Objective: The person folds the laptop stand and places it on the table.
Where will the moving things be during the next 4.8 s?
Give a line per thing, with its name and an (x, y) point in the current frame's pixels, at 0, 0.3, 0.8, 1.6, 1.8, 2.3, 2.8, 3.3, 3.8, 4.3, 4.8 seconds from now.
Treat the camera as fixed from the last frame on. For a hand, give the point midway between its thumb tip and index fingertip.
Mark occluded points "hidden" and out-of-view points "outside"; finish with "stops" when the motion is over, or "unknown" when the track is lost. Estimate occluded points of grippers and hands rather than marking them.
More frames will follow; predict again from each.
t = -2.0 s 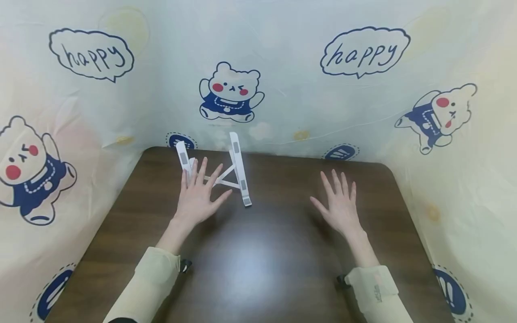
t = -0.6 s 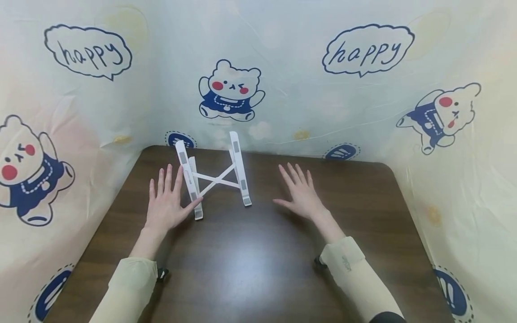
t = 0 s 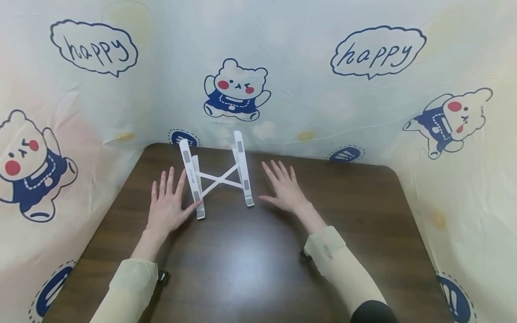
white folding laptop stand: (220, 179) (220, 179) (220, 179) (220, 179) (220, 179) (219, 179) (219, 179) (221, 179) (227, 180) (235, 182) (236, 183)
left hand: (184, 187) (184, 186) (183, 184) (184, 185) (184, 185) (185, 184) (183, 179) (186, 178) (193, 178) (200, 179) (202, 180)
right hand: (254, 180) (244, 175) (241, 175) (238, 171) (238, 169) (234, 166) (235, 167) (238, 167) (245, 170) (252, 174) (254, 175)

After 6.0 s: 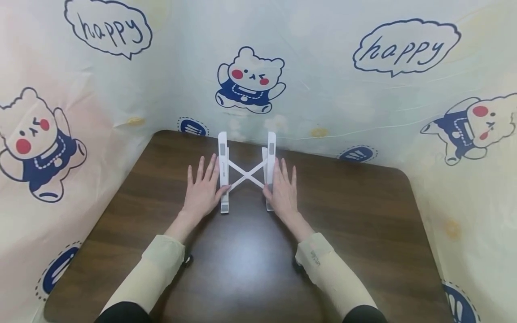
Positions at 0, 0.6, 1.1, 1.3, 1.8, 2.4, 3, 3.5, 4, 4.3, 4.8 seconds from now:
white folding laptop stand: (247, 175) (248, 175) (253, 175) (254, 176) (258, 177) (264, 178) (267, 180) (270, 182) (273, 181) stops
right hand: (264, 172) (265, 174) (270, 174) (271, 175) (276, 176) (281, 179) (282, 182) (283, 186) stops

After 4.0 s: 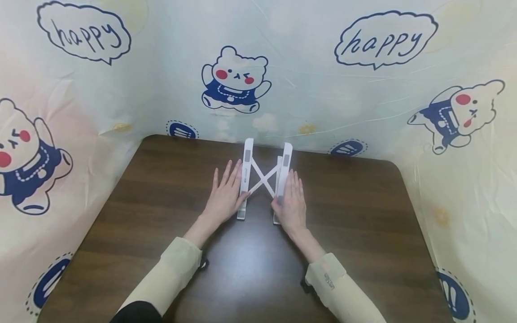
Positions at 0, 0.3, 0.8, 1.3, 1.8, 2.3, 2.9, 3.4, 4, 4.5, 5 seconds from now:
right hand: (274, 185) (275, 185) (275, 185) (275, 185) (276, 185) (275, 185) (274, 188) (272, 189) (273, 181) (272, 176) (278, 165)

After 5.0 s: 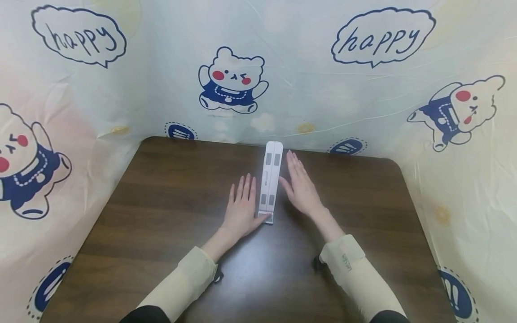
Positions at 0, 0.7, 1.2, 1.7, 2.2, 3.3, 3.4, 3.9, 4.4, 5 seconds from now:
right hand: (276, 165) (272, 151) (271, 148) unknown

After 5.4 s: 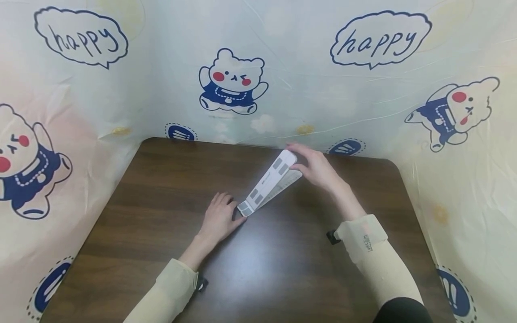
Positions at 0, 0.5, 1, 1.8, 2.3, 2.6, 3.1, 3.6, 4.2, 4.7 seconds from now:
left hand: (233, 212) (231, 210) (231, 209) (227, 202) (227, 200) (226, 195) (226, 193) (226, 192) stops
right hand: (281, 157) (282, 159) (283, 160) (284, 161) (281, 157) (281, 159) (281, 158) (282, 162) (282, 163) (282, 168)

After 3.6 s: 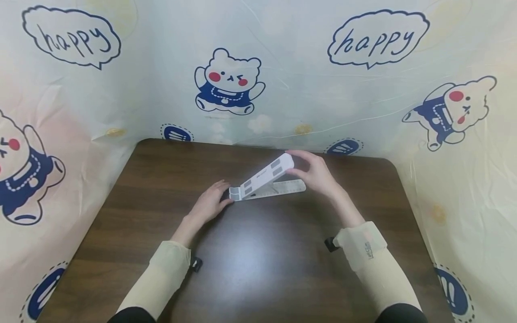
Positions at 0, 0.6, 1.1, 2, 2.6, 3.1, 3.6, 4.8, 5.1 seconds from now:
white folding laptop stand: (264, 181) (265, 182) (266, 184) (267, 189) (266, 190) stops
left hand: (224, 193) (224, 191) (224, 188) (227, 184) (227, 189) (231, 187) (229, 192) (235, 185) (241, 186)
right hand: (280, 162) (280, 164) (279, 169) (278, 175) (279, 176) (276, 182) (277, 183) (289, 199) (290, 210)

